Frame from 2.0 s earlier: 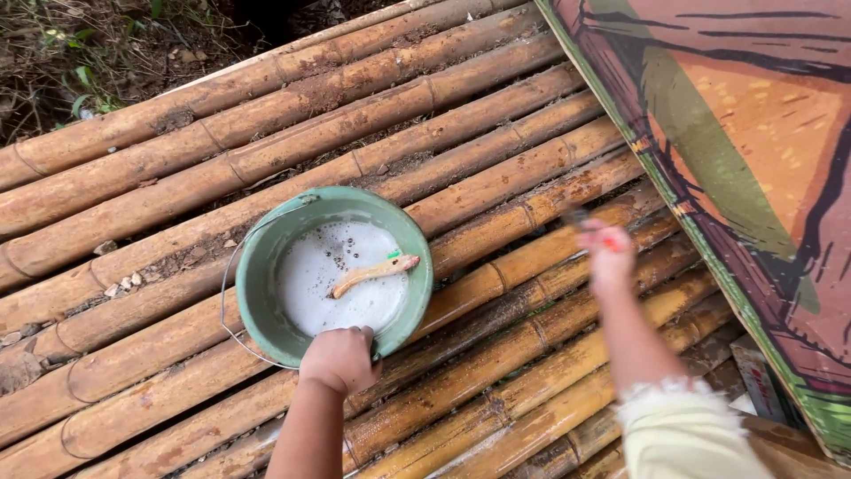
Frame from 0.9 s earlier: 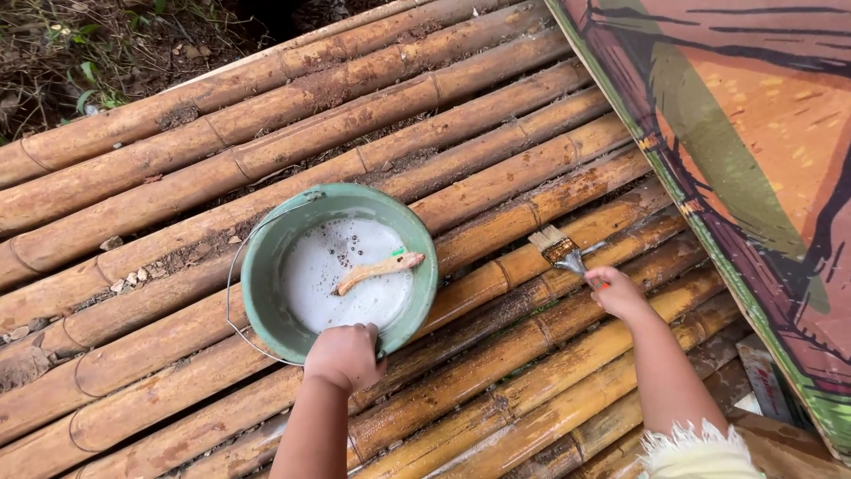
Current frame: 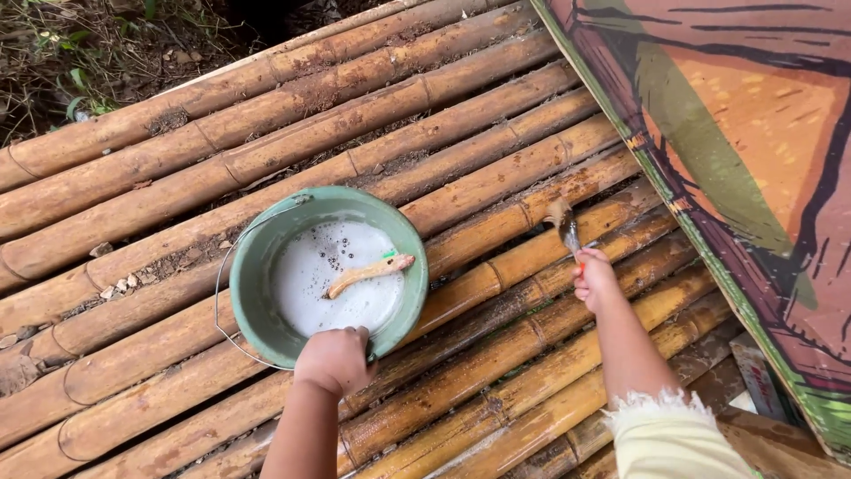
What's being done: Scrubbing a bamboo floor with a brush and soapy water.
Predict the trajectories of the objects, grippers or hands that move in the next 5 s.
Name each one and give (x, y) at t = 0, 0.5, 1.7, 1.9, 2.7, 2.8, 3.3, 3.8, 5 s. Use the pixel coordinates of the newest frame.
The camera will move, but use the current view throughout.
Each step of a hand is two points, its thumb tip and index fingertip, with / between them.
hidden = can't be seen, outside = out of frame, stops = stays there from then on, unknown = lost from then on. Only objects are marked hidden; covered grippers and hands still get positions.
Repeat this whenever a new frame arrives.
paintbrush with red-tipped handle: (569, 233) (445, 301) (471, 284) (467, 278) (526, 234) (584, 207) (482, 237) (437, 285) (558, 230)
right hand: (580, 255)/(575, 252) (463, 308)/(461, 310) (479, 305)/(479, 297) (484, 287)/(482, 290) (539, 237)/(537, 241) (593, 212)/(592, 220) (504, 254)/(490, 242) (454, 301)/(442, 289) (574, 252)/(572, 240)

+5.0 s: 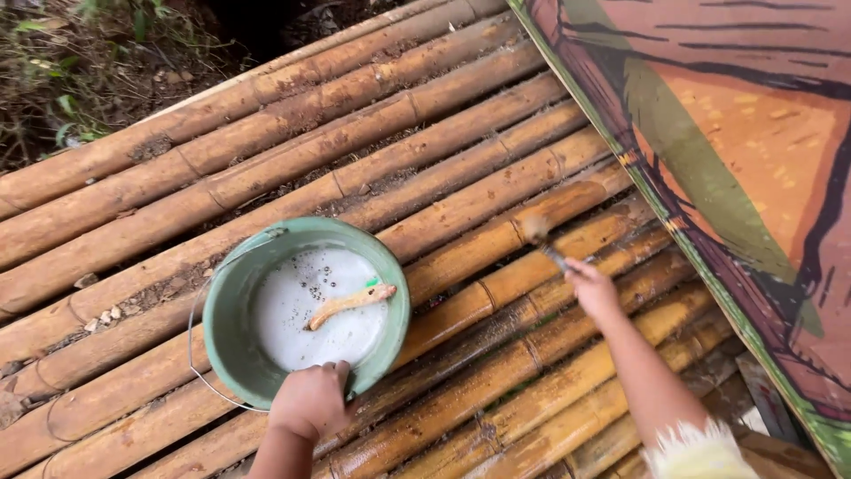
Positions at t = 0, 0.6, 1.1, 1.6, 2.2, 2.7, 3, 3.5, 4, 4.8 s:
green plastic bucket: (306, 311) (307, 307) (320, 298) (323, 300) (317, 303) (316, 303) (316, 302) (312, 306) stops
paintbrush with red-tipped handle: (551, 250) (424, 341) (349, 296) (383, 279) (535, 249) (515, 264) (471, 290) (589, 223) (582, 200) (574, 205)
left hand: (357, 400)/(338, 388) (361, 393)/(341, 388) (366, 390)/(350, 373) (364, 393)/(351, 376) (366, 390)/(348, 384) (363, 388)/(346, 382) (361, 386)/(348, 383) (361, 394)/(344, 384) (359, 400)/(341, 389) (356, 397)/(340, 391)
right hand: (567, 274)/(565, 261) (436, 359)/(433, 340) (403, 331)/(385, 305) (437, 284)/(422, 269) (541, 277)/(541, 280) (528, 278)/(530, 269) (481, 328)/(478, 302) (609, 241)/(605, 235) (593, 212)/(589, 205) (589, 224)/(583, 218)

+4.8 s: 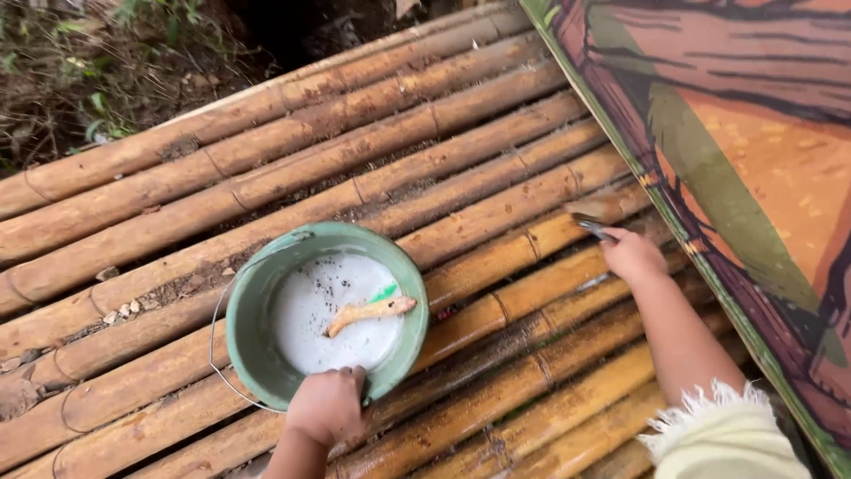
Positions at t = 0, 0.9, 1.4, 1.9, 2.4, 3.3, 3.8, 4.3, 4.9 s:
paintbrush with red-tipped handle: (593, 228) (561, 269) (552, 267) (545, 271) (585, 245) (558, 257) (587, 227) (604, 214) (573, 236)
right hand: (608, 248)/(601, 241) (567, 289)/(565, 283) (548, 286)/(546, 281) (548, 289)/(543, 284) (582, 259)/(584, 257) (564, 286)/(562, 273) (609, 242)/(589, 227) (620, 233)/(618, 234) (589, 258)/(582, 242)

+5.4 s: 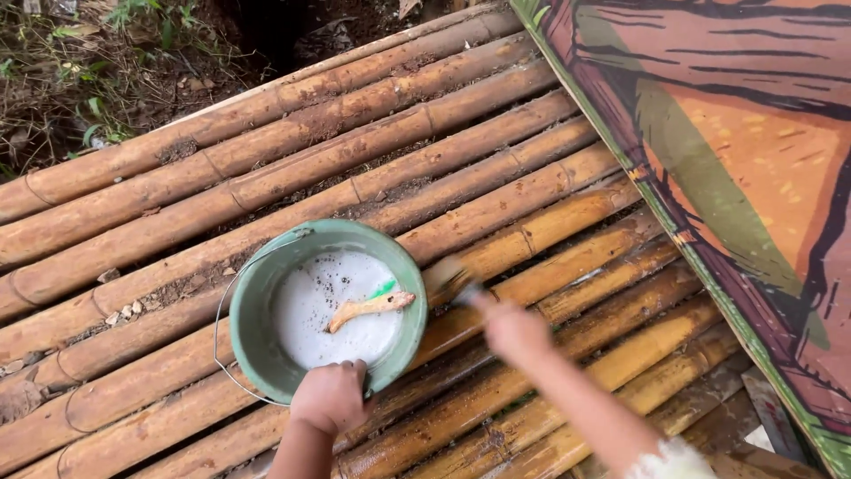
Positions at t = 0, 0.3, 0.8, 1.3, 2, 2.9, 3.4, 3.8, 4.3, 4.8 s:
green plastic bucket: (328, 311) (323, 311) (323, 310) (322, 309) (362, 351) (393, 414) (406, 421) (394, 455) (403, 430) outside
paintbrush with red-tipped handle: (465, 291) (611, 263) (513, 352) (452, 406) (599, 429) (411, 461) (419, 412) (454, 301) (532, 310) (474, 374)
left hand: (375, 395)/(355, 389) (374, 398)/(352, 388) (372, 395)/(352, 387) (369, 393)/(354, 389) (379, 438)/(389, 434) outside outside outside outside outside
right hand: (490, 319)/(472, 295) (615, 285)/(618, 270) (552, 380)/(518, 348) (480, 447)/(455, 414) (618, 467)/(613, 435) outside/(436, 466) (455, 414)/(455, 406) (468, 311)/(475, 306) (548, 330)/(546, 331) (500, 401)/(483, 371)

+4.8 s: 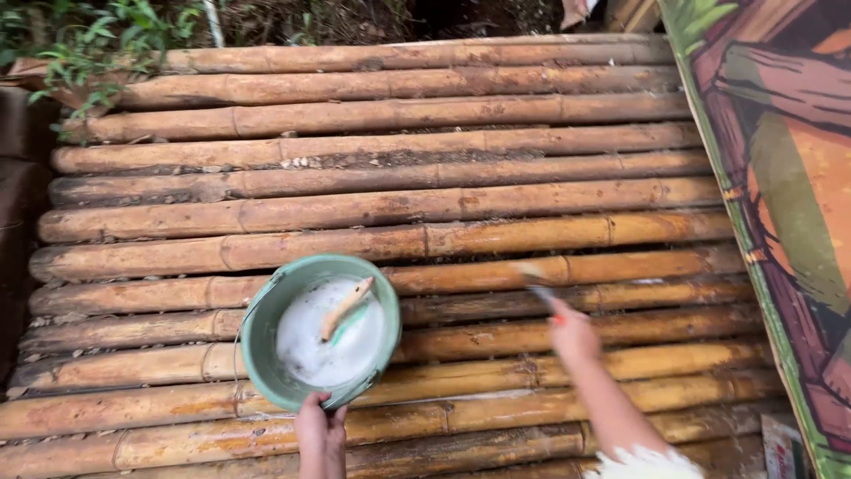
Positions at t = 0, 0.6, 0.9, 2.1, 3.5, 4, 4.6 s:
paintbrush with red-tipped handle: (544, 295) (460, 294) (561, 285) (309, 339) (439, 316) (464, 317) (444, 314)
left hand: (327, 395)/(322, 391) (315, 388)/(316, 394) (324, 387)/(325, 393) (299, 395)/(307, 386) (287, 396)/(298, 398) stops
right hand: (560, 319)/(551, 297) (474, 308)/(469, 302) (556, 303)/(555, 302) (321, 358)/(319, 338) (444, 344)/(445, 320) (468, 343)/(470, 324) (449, 331)/(446, 316)

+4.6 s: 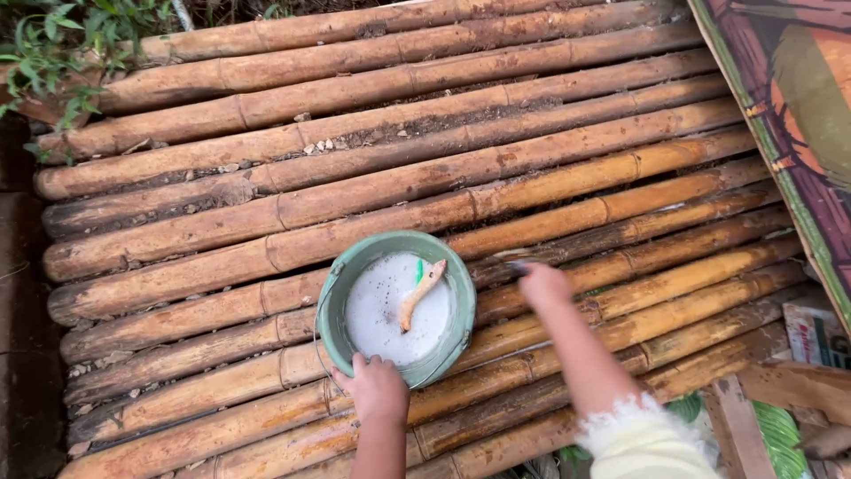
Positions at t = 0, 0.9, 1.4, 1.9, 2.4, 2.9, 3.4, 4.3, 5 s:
paintbrush with red-tipped handle: (520, 267) (554, 265) (526, 261) (591, 254) (593, 254) (494, 283) (493, 277) (409, 292) (544, 280)
left hand: (388, 379)/(392, 380) (390, 386)/(391, 381) (388, 384)/(391, 381) (389, 382)/(392, 378) (383, 386)/(384, 382) (380, 387)/(382, 382) (389, 380)/(390, 374) (389, 372)/(393, 372) (389, 364)/(391, 361)
right hand: (532, 282)/(520, 269) (566, 285)/(562, 272) (546, 275)/(535, 264) (603, 272)/(600, 265) (612, 272)/(602, 257) (517, 299)/(502, 284) (510, 295)/(501, 278) (431, 305)/(420, 290) (559, 300)/(557, 285)

